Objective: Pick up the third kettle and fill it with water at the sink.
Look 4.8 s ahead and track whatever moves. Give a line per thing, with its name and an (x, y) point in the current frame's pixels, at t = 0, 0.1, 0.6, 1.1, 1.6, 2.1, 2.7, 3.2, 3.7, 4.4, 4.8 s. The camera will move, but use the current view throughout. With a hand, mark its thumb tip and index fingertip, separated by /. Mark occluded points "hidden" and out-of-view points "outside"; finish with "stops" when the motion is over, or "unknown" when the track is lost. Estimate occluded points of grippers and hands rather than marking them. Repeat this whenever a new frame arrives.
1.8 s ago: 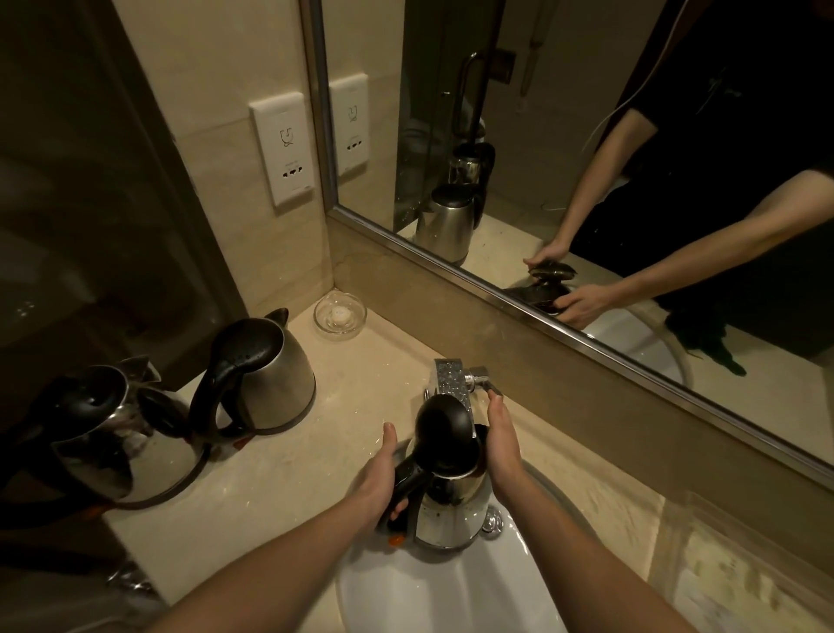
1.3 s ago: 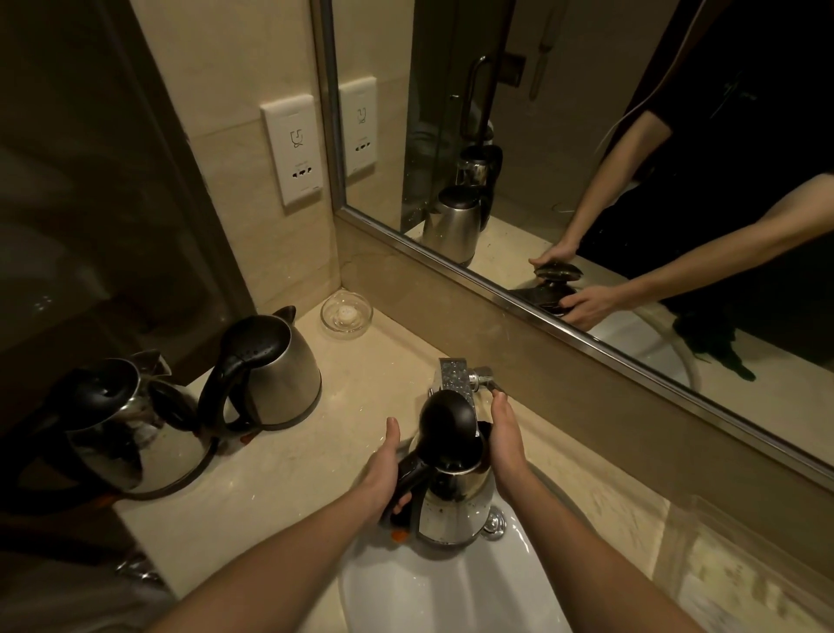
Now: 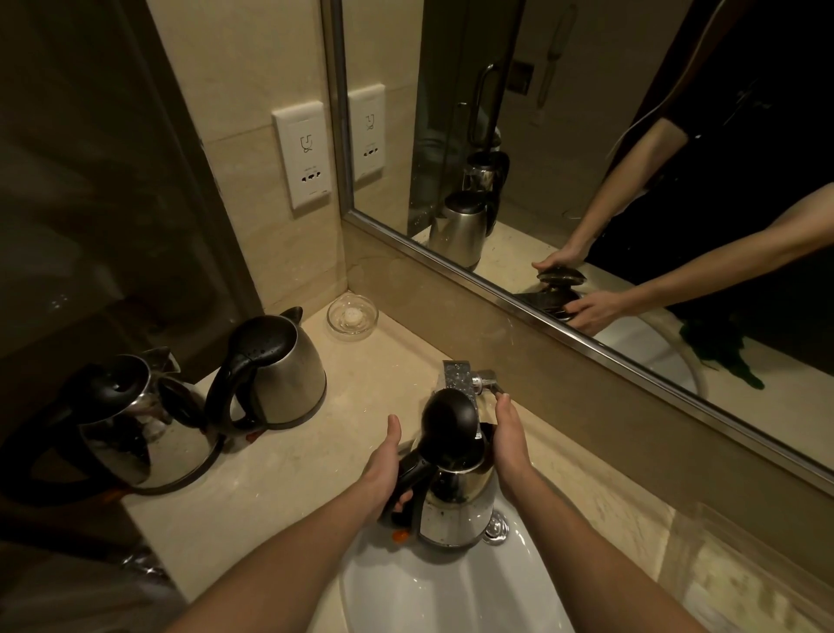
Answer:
right hand: (503, 385)/(490, 390) (505, 390)/(493, 391) (502, 394)/(488, 405) (502, 393)/(486, 406) (502, 392)/(485, 405) (502, 395)/(488, 412) (503, 394)/(486, 412) (501, 394)/(485, 412) (502, 393)/(483, 413) (502, 399)/(485, 412) (501, 403)/(490, 415)

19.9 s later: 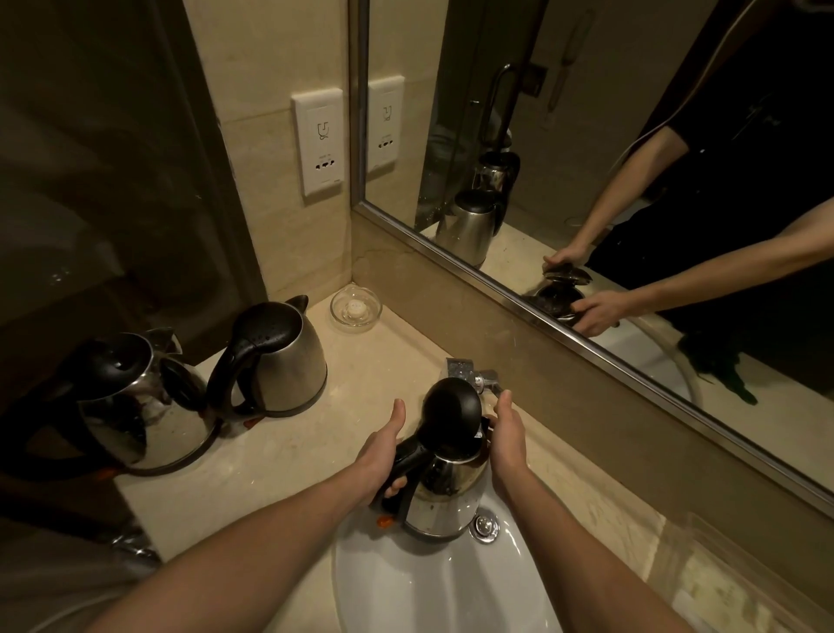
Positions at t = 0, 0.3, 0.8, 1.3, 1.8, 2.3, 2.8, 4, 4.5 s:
steel kettle with black lid and handle: (443, 472) (443, 475) (443, 474) (444, 474) (444, 473) (446, 476) (441, 495) (341, 559) (247, 569)
left hand: (404, 401)/(409, 465) (405, 401)/(411, 466) (405, 402)/(409, 467) (405, 402)/(408, 467) (407, 402)/(411, 466) (409, 405)/(414, 468) (405, 423)/(409, 463) (269, 477)/(270, 577) (154, 513)/(186, 586)
right hand: (506, 392)/(490, 402) (507, 393)/(492, 403) (508, 394)/(492, 405) (509, 389)/(508, 399) (511, 389)/(507, 392) (512, 389)/(506, 395) (490, 399)/(494, 403) (401, 467)/(419, 457) (299, 469)/(318, 472)

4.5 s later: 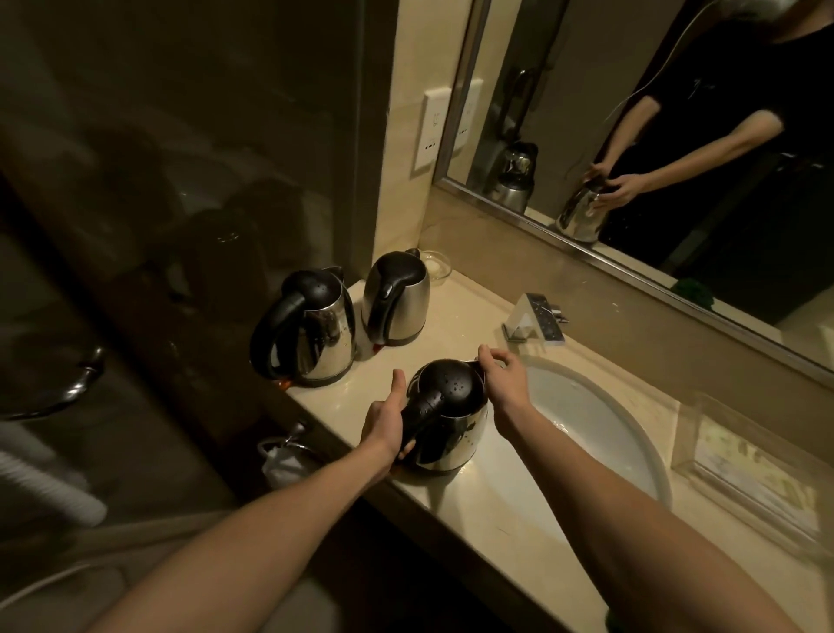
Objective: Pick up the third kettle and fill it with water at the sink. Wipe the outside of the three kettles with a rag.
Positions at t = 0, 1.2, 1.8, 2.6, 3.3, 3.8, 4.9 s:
dark green rag: (610, 623) (610, 623) (610, 623) (684, 610) (688, 608) (683, 602) (486, 462)
left hand: (401, 369)/(418, 420) (411, 386)/(419, 436) (419, 380)/(419, 425) (444, 405)/(417, 407) (598, 502)/(558, 492) (579, 502)/(546, 485) (422, 370)/(418, 391)
right hand: (479, 345)/(479, 353) (490, 367)/(487, 374) (508, 419)/(507, 423) (601, 547)/(603, 553) (612, 555)/(614, 565) (610, 560)/(613, 596) (511, 421)/(507, 441)

